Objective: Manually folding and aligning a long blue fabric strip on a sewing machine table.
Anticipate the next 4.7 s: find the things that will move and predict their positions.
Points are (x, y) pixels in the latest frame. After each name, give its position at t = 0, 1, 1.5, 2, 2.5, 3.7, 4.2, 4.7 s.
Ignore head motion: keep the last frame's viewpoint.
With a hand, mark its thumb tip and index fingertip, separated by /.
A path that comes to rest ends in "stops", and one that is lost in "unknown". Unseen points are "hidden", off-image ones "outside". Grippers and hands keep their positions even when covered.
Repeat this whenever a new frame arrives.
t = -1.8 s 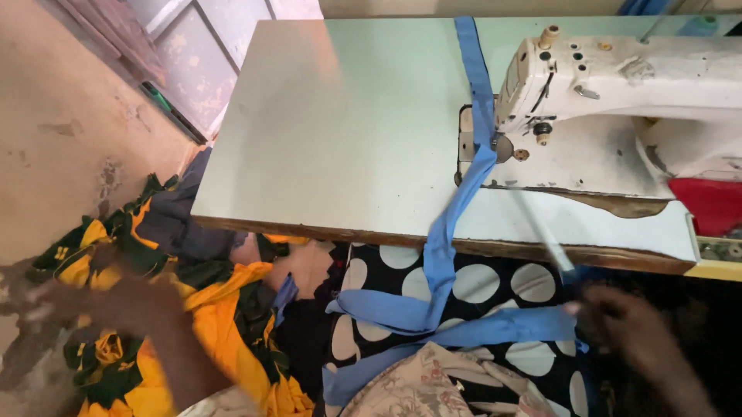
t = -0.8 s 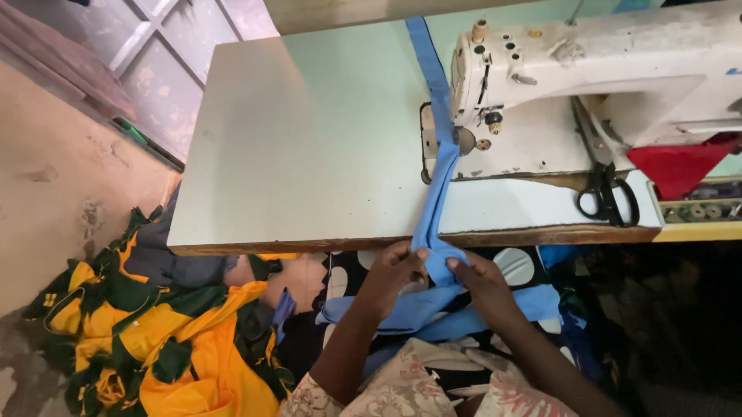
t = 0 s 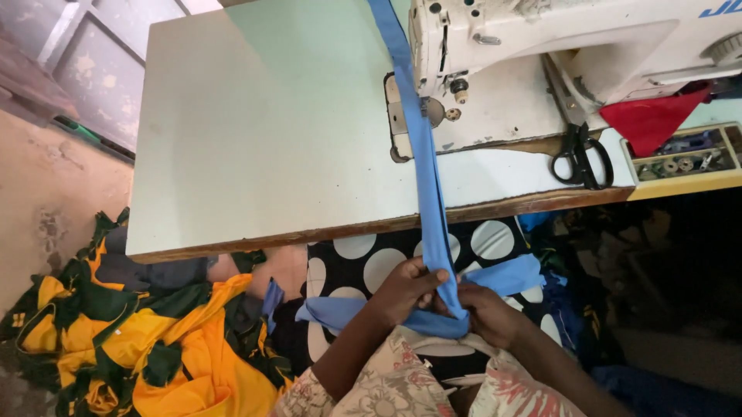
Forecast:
long blue fabric strip: (432, 214) (422, 185) (426, 196) (424, 184) (424, 188) (433, 196) (431, 209) (427, 197)
left hand: (448, 273)/(452, 281) (415, 137)/(408, 119) (441, 170)/(432, 145) (439, 136)/(429, 116) (425, 155)/(410, 156) (455, 252)/(449, 255) (449, 272)/(462, 268) (445, 267)/(445, 274)
right hand: (442, 297)/(450, 310) (457, 257)/(442, 250) (446, 254)/(432, 249) (438, 222)/(429, 211) (453, 228)/(445, 234) (458, 266)/(451, 259) (452, 290)/(441, 298) (445, 268)/(439, 247)

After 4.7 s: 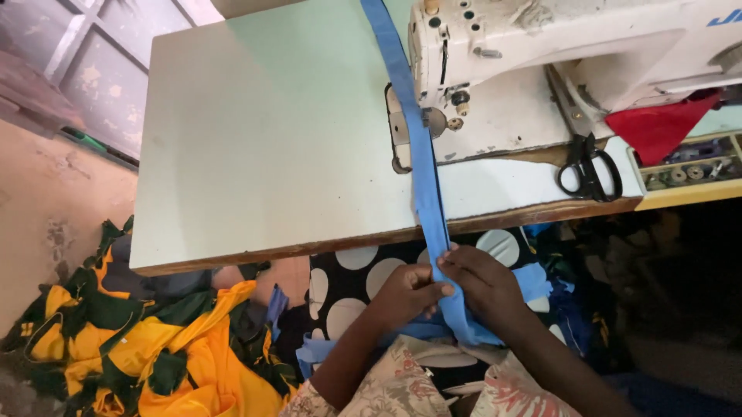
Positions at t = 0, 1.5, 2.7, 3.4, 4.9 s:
long blue fabric strip: (430, 208) (430, 195) (428, 175) (431, 178) (431, 167)
left hand: (448, 280)/(449, 287) (428, 165)/(435, 161) (440, 132)/(420, 115) (437, 149)/(443, 144) (426, 116)/(421, 109)
right hand: (448, 281)/(442, 260) (442, 271)/(437, 249) (439, 221)/(430, 212) (438, 216)/(430, 207) (437, 183)/(428, 174)

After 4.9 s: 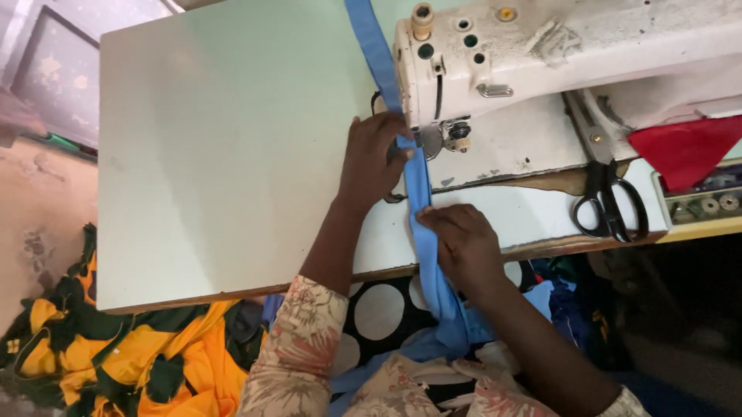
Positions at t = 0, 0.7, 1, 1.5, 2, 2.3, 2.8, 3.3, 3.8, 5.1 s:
long blue fabric strip: (420, 208) (426, 233) (423, 246) (434, 267) (424, 254) (425, 258) (416, 249) (422, 239) (419, 226) (400, 272)
left hand: (414, 146)/(408, 136) (425, 282)/(417, 285) (431, 317)/(420, 325) (464, 366)/(471, 349) (448, 358)/(434, 369) (423, 244)/(407, 217) (409, 224)/(403, 197) (439, 244)/(426, 205) (431, 184)/(411, 157) (407, 300)/(392, 324)
right hand: (427, 229)/(417, 218) (442, 307)/(449, 296) (445, 322)/(441, 318) (460, 356)/(442, 340) (443, 341)/(438, 323) (439, 346)/(432, 328) (434, 344)/(431, 328) (434, 330)/(427, 317) (431, 271)/(420, 259) (497, 334)/(488, 331)

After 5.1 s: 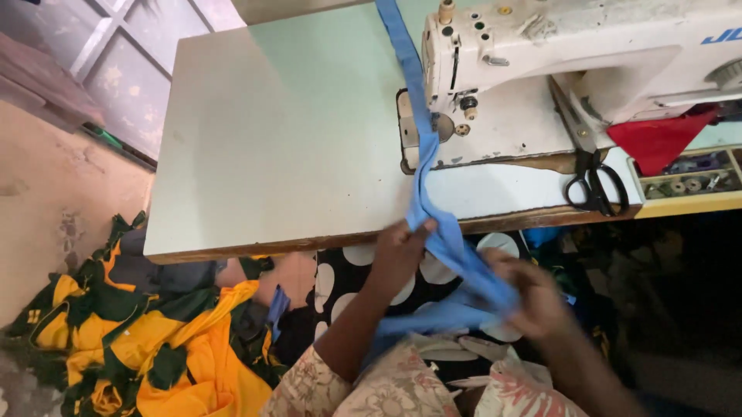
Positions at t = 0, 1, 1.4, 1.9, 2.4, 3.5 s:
long blue fabric strip: (422, 206) (442, 220) (440, 210) (436, 194) (432, 193) (435, 185)
left hand: (428, 222)/(414, 245) (462, 273)/(461, 277) (458, 280)/(456, 284) (438, 144)/(420, 134) (422, 148)/(426, 141) (452, 184)/(440, 159)
right hand: (501, 264)/(494, 261) (456, 305)/(446, 308) (462, 269)/(456, 255) (450, 254)/(442, 236) (452, 275)/(446, 256) (456, 260)/(442, 251)

